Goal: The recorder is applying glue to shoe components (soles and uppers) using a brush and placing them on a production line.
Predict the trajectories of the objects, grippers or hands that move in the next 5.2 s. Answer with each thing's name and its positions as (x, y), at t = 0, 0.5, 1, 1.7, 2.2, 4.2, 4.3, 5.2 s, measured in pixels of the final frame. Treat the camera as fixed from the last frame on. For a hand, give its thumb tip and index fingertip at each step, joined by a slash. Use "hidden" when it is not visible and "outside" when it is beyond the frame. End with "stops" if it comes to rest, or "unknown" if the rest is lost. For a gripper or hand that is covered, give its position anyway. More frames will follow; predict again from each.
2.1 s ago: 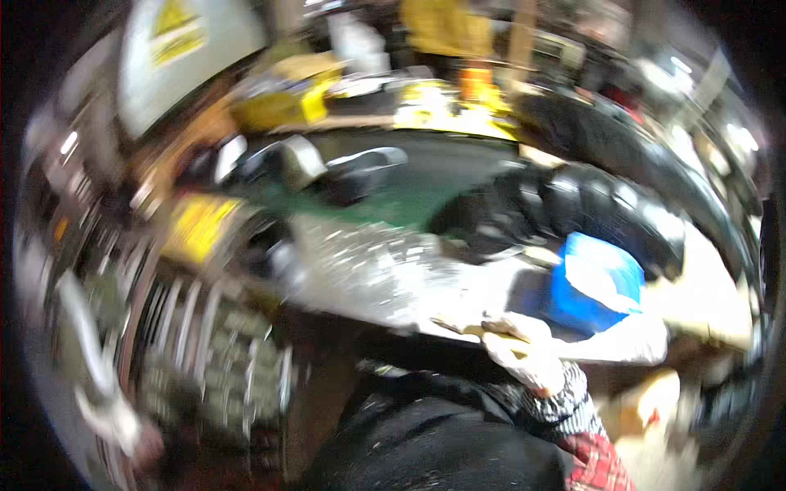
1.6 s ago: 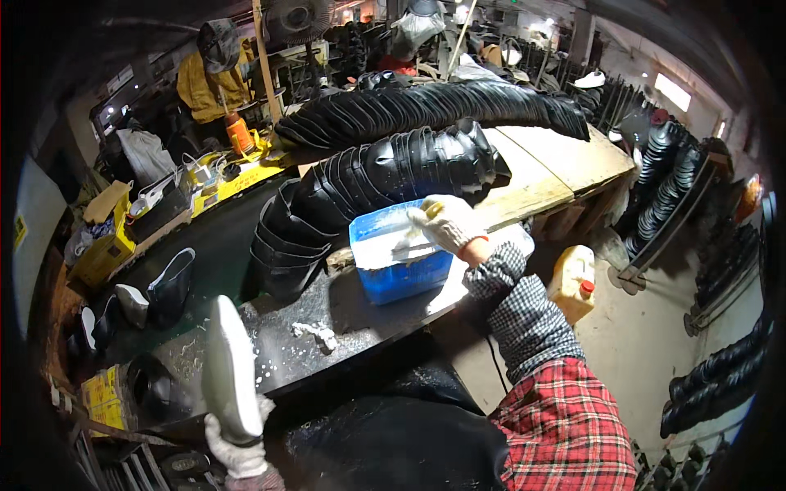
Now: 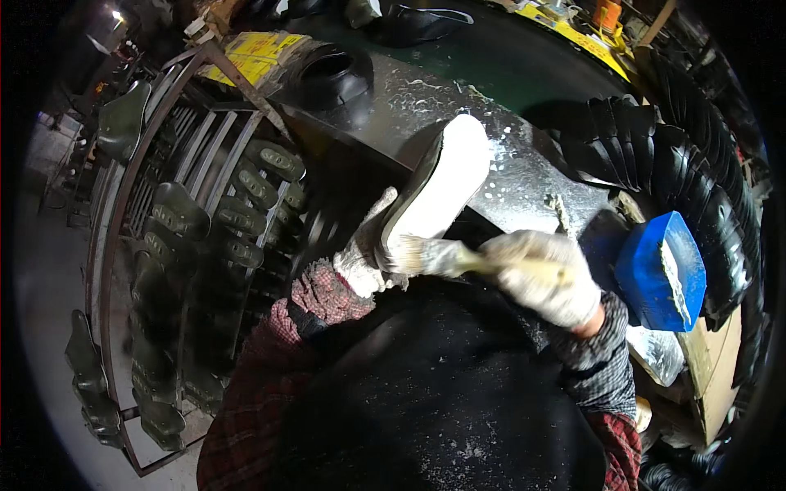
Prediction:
wooden glue brush: (467, 260) (506, 204) (524, 191) (696, 310) (608, 178) (580, 247) (583, 250) (695, 288)
green shoe last with white sole: (436, 190) (423, 203) (392, 7) stops
black leather shoe upper: (332, 83) (332, 83) (332, 83) (449, 144) (494, 193) (439, 8) stops
green shoe last with white sole: (123, 120) (123, 120) (123, 120) (123, 120) (123, 120) (123, 120) (123, 120) (491, 169)
left hand: (392, 193)/(430, 199) (385, 174)/(429, 183) (429, 81)/(443, 76) (421, 170)/(416, 165) (496, 208)/(512, 211) (282, 59)/(274, 40) (146, 85)/(126, 76) (409, 142)/(441, 165)
right hand: (508, 263)/(494, 241) (532, 239)/(525, 218) (533, 224)/(536, 209) (706, 300)/(702, 308) (619, 217)/(633, 192) (602, 266)/(599, 257) (603, 261)/(597, 255) (705, 275)/(699, 287)

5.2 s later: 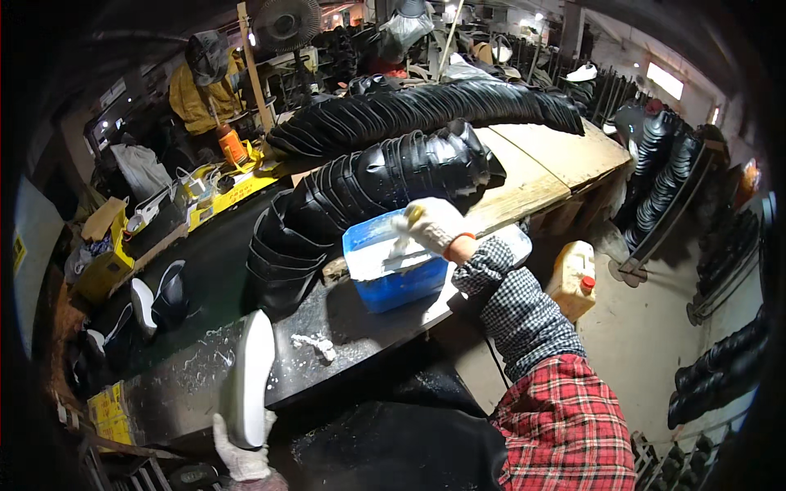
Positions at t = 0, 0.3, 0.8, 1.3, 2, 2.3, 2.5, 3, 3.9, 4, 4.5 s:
wooden glue brush: (409, 228) (412, 255) (250, 355) (250, 399) (270, 338) (269, 385) (283, 364) (344, 345) (411, 227) (423, 250) (385, 263)
green shoe last with white sole: (252, 378) (258, 435) (293, 418) (300, 400) (307, 406) (292, 422) (226, 360) (149, 300) stops
black leather shoe upper: hidden hidden hidden hidden hidden (272, 294) (272, 294) (265, 306) (227, 377) (231, 379) (229, 402)
left hand: (209, 419)/(236, 407) (253, 467)/(287, 458) (258, 452)/(281, 434) (250, 438)/(271, 419) (252, 451)/(266, 434) (220, 461)/(242, 444) (180, 402)/(199, 395) (238, 304)/(247, 299) (215, 395)/(196, 372) (220, 400)/(202, 375) (247, 421)/(246, 419)
right hand: (397, 217)/(413, 219) (415, 243)/(417, 243) (256, 362)/(254, 357) (247, 393)/(249, 392) (278, 331)/(275, 329) (283, 387)/(268, 379) (300, 366)/(286, 358) (362, 358)/(349, 343) (402, 230)/(415, 230) (411, 246)/(423, 243) (401, 260)/(393, 255)

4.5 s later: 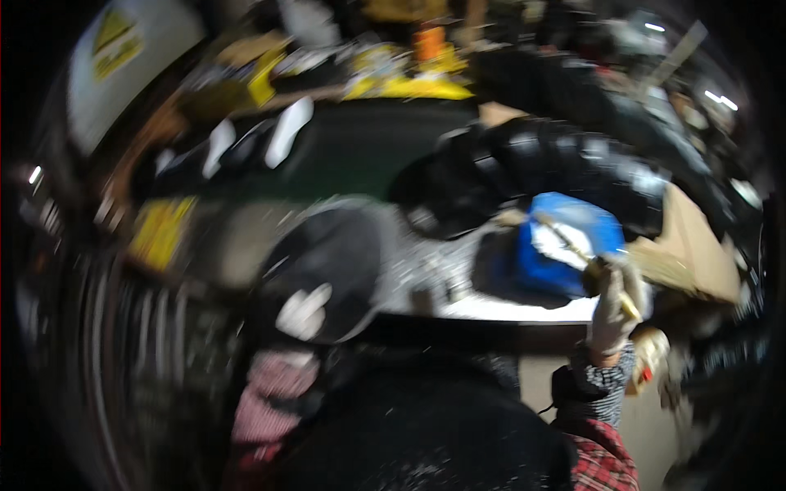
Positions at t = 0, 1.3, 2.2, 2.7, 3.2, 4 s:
wooden glue brush: (587, 258) (387, 349) (444, 283) (414, 301) (362, 348) hidden
black leather shoe upper: (323, 273) (359, 242) (316, 209) (286, 157) stops
left hand: (326, 299)/(327, 297) (336, 266)/(349, 249) (313, 239)/(318, 235) (203, 309)/(193, 290) unknown
right hand: (602, 267)/(596, 256) (426, 340)/(411, 319) (457, 300)/(457, 282) (430, 307)/(428, 294) (375, 348)/(371, 337) (359, 392)/(357, 373)

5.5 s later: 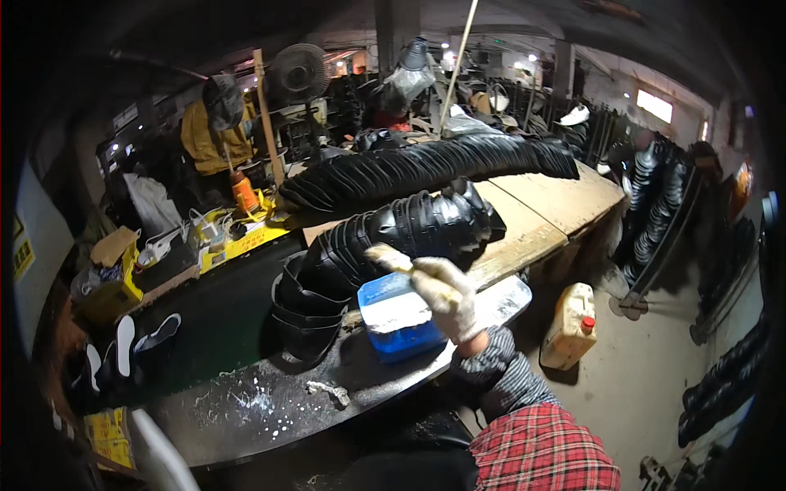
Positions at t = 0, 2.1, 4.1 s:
wooden glue brush: (411, 271) (274, 462) (438, 317)
green shoe last with white sole: hidden (251, 459) (146, 341)
right hand: (404, 287)/(406, 279) (283, 448)/(277, 442) (458, 331)/(453, 319)

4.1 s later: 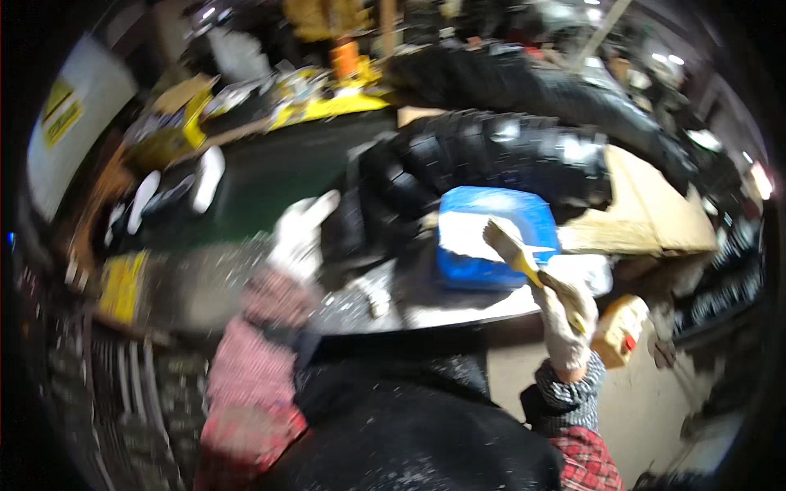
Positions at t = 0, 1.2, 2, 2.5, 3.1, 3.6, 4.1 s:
wooden glue brush: (528, 265) (441, 246) (234, 295) (350, 315) (371, 289) (349, 306) (355, 324)
black leather shoe upper: (356, 227) (273, 303) (284, 299) (269, 283) (241, 235) (181, 206) (181, 206)
left hand: (335, 201)/(341, 203) (270, 325)/(276, 327) (276, 315)/(289, 318) (249, 303)/(257, 293) (244, 263)/(244, 254) (77, 368)/(64, 372) unknown
right hand: (541, 292)/(543, 276) (472, 252)/(463, 241) (246, 310)/(240, 289) (373, 320)/(366, 309) (385, 296)/(380, 286) (364, 298)/(363, 297) (367, 321)/(365, 316)

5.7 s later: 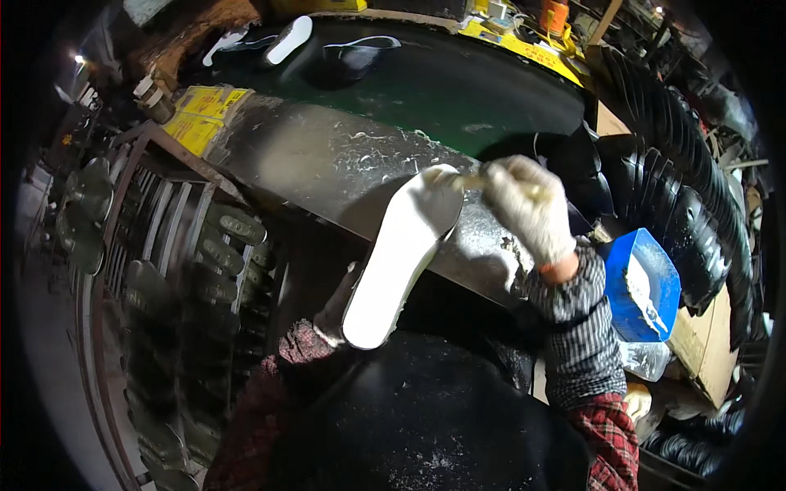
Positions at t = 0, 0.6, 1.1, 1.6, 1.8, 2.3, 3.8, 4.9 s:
wooden glue brush: (479, 183) (473, 291) (448, 272) (504, 274) (594, 314) (670, 307) (517, 279) (537, 275)
green shoe last with white sole: (403, 255) (393, 243) (381, 269) (338, 117) (383, 57) stops
black leather shoe upper: (571, 178) (571, 178) (571, 178) (571, 178) (571, 178) (493, 240) (446, 187) (396, 57)
left hand: (349, 262)/(391, 269) (353, 252)/(390, 257) (336, 277)/(370, 279) (327, 155)/(343, 155) (460, 169)/(471, 183) (345, 202)/(382, 234) (412, 182)/(440, 191) (392, 96)/(398, 105)
right hand: (480, 191)/(472, 193) (497, 307)/(482, 291) (472, 294)/(461, 267) (521, 300)/(523, 275) (598, 340)/(605, 320) (671, 294)/(669, 300) (529, 285)/(521, 279) (559, 288)/(556, 279)

